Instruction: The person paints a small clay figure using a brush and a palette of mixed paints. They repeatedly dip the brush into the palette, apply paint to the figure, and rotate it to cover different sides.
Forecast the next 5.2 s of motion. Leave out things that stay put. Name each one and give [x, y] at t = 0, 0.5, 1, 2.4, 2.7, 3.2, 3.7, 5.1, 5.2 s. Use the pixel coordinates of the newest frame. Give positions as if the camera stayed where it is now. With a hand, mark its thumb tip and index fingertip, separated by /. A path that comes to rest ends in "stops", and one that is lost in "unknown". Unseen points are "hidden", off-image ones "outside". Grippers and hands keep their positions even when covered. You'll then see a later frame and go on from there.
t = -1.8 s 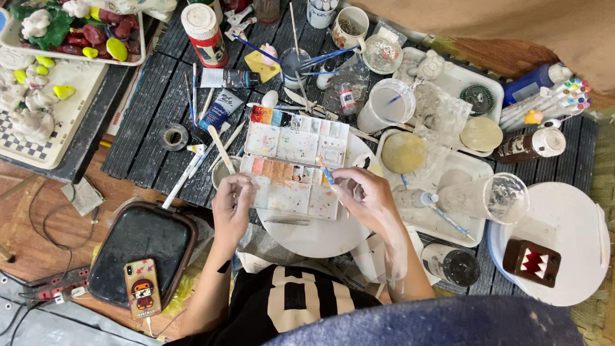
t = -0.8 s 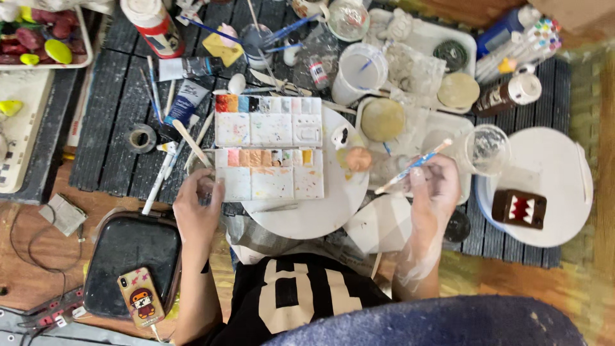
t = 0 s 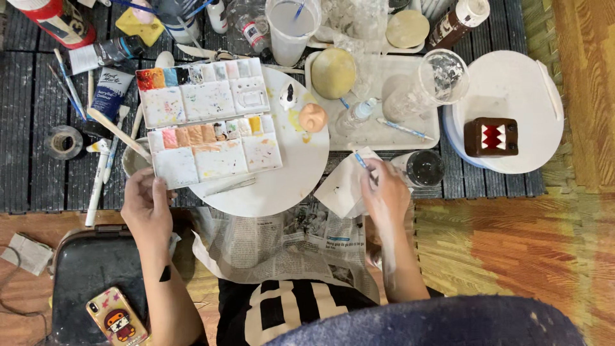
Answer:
white folding paint palette: [209, 123] [211, 117] [209, 119] [211, 146] [226, 148] [227, 152] [231, 144] [235, 141] [233, 139]
blue and white paintbrush: [368, 168] [367, 152] [366, 137] [366, 128] stops
metal tweezers: [231, 185] [231, 185] [231, 185] [327, 177] [333, 173] [249, 180] [198, 193] hidden hidden
left hand: [159, 178]/[154, 170] [151, 173]/[162, 168] [151, 176]/[162, 167] [243, 216]/[227, 215] [261, 217]/[254, 218] [199, 213]/[192, 208] [198, 209]/[169, 193] [211, 208]/[185, 200] [210, 208]/[184, 201]
right hand: [365, 173]/[368, 163] [369, 145]/[365, 133] [369, 143]/[368, 131] [336, 173]/[328, 165] [331, 179]/[328, 173] [243, 190]/[239, 181] [198, 201]/[190, 193] [176, 195]/[175, 189] [179, 197]/[177, 190]

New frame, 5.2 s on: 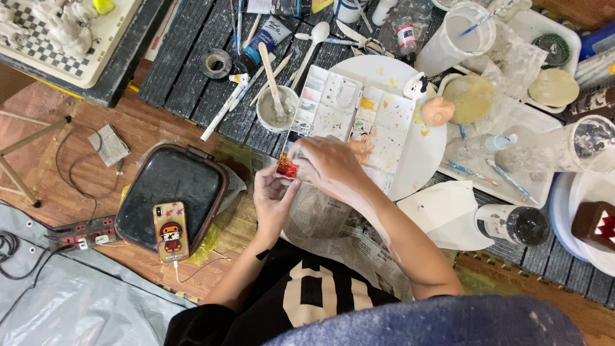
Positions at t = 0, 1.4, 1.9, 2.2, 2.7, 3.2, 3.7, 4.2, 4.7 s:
metal tweezers: hidden [314, 182] [319, 179] [319, 182] [318, 183] [311, 189] [331, 179] stops
left hand: [298, 184]/[280, 167] [303, 191]/[287, 177] [302, 191]/[285, 176] [302, 191]/[286, 177] [302, 191]/[287, 178] [301, 192]/[286, 177] [295, 192]/[283, 176] [283, 193]/[290, 179] [283, 196]/[291, 181]
right hand: [294, 160]/[295, 154] [309, 186]/[307, 179] [312, 185]/[314, 177] [313, 187]/[316, 179] [309, 188]/[316, 181] [306, 193]/[313, 189] [325, 181]/[332, 177] stops

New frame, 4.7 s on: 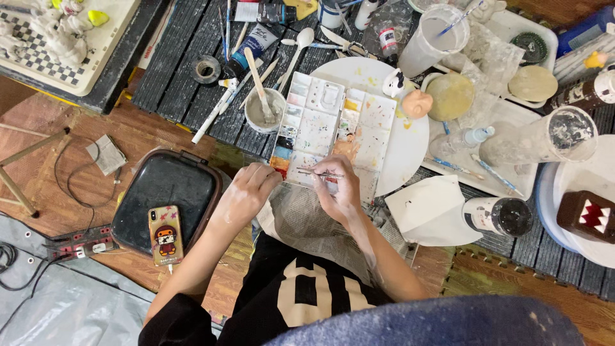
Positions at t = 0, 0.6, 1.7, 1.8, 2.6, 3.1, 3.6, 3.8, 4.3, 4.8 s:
metal tweezers: [320, 173] [321, 173] [321, 177] [321, 177] [308, 182] [311, 187] [311, 183] [310, 181] [318, 183] [317, 184]
left hand: [270, 189]/[278, 175] [275, 178]/[274, 172] [268, 175]/[266, 170] [267, 173]/[265, 168] [279, 190]/[275, 175] [284, 191]/[274, 162] [284, 189]/[276, 163] [284, 189]/[277, 163] [289, 194]/[284, 170] [294, 199]/[279, 160]
right hand: [314, 173]/[320, 170] [315, 174]/[321, 170] [312, 178]/[319, 174] [313, 179]/[320, 175] [306, 187]/[311, 179] [306, 188]/[314, 183] [306, 184]/[317, 180] [308, 184]/[319, 180] [315, 187]/[324, 183] [314, 188]/[322, 184]

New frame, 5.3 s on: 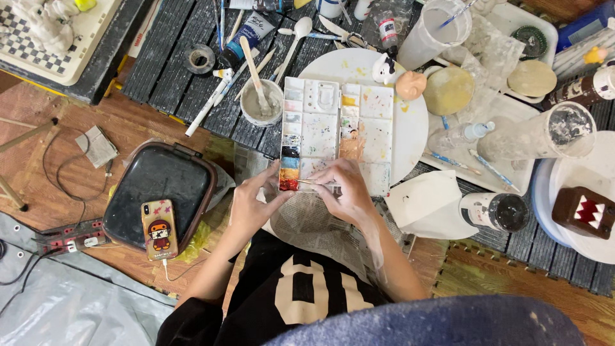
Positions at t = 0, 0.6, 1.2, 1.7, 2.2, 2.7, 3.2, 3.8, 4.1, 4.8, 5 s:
metal tweezers: [316, 184] [313, 179] [318, 175] [302, 181] [326, 170] [328, 170] [331, 169] [321, 180] [316, 181] [314, 177] [313, 176]
left hand: [291, 196]/[278, 160] [294, 195]/[282, 163] [294, 195]/[280, 161] [296, 193]/[282, 160] [292, 193]/[281, 159] [294, 182]/[294, 175] [297, 176]/[297, 170] [294, 180]/[291, 169] stops
right hand: [314, 186]/[321, 183] [313, 184]/[321, 181] [316, 180]/[323, 175] [299, 183]/[307, 176] [323, 174]/[332, 167] [322, 172]/[332, 167] [324, 172]/[334, 167] [316, 186]/[321, 175] [312, 190]/[317, 181] [310, 181]/[315, 177] [310, 181]/[315, 178]

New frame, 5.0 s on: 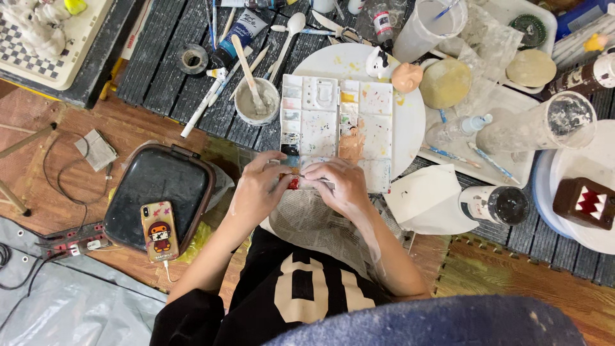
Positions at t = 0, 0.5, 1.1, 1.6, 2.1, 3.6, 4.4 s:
metal tweezers: [309, 175] [318, 178] [306, 172] [315, 186] [313, 182] [331, 177] [312, 172]
left hand: [290, 179]/[288, 170] [288, 178]/[286, 171] [286, 178]/[284, 171] [289, 180]/[289, 169] [286, 182]/[286, 173] [293, 168]/[295, 162] [291, 165]/[291, 157]
right hand: [307, 180]/[312, 177] [311, 180]/[320, 177] [311, 178]/[322, 177] [310, 186]/[319, 184] [319, 182]/[324, 186] [327, 177]/[336, 178] [308, 171]/[312, 168]

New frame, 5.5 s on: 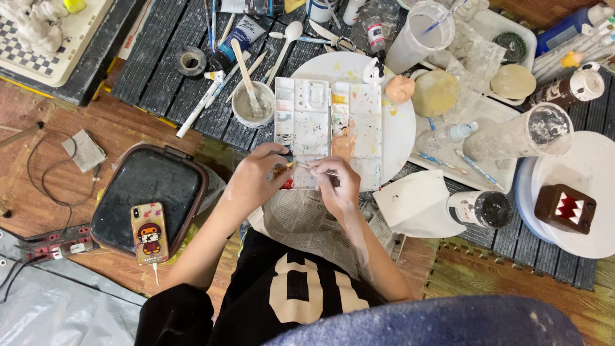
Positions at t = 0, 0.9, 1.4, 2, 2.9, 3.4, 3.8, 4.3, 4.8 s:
metal tweezers: [314, 168] [333, 166] [334, 176] [351, 181] [310, 172] [304, 177] [305, 174] [311, 175] [313, 178]
left hand: [290, 172]/[284, 162] [284, 165]/[280, 160] [278, 176]/[282, 169] [309, 175]/[309, 170] [293, 193]/[285, 168] [296, 195]/[284, 167] [295, 193]/[282, 166] [297, 193]/[285, 170] [299, 203]/[287, 171]
right hand: [316, 170]/[320, 168] [331, 167]/[335, 163] [324, 174]/[334, 166] [343, 180]/[353, 175] [303, 177]/[312, 160] [304, 176]/[304, 171] [303, 171]/[301, 168] [300, 173]/[306, 168] [308, 178]/[312, 174]

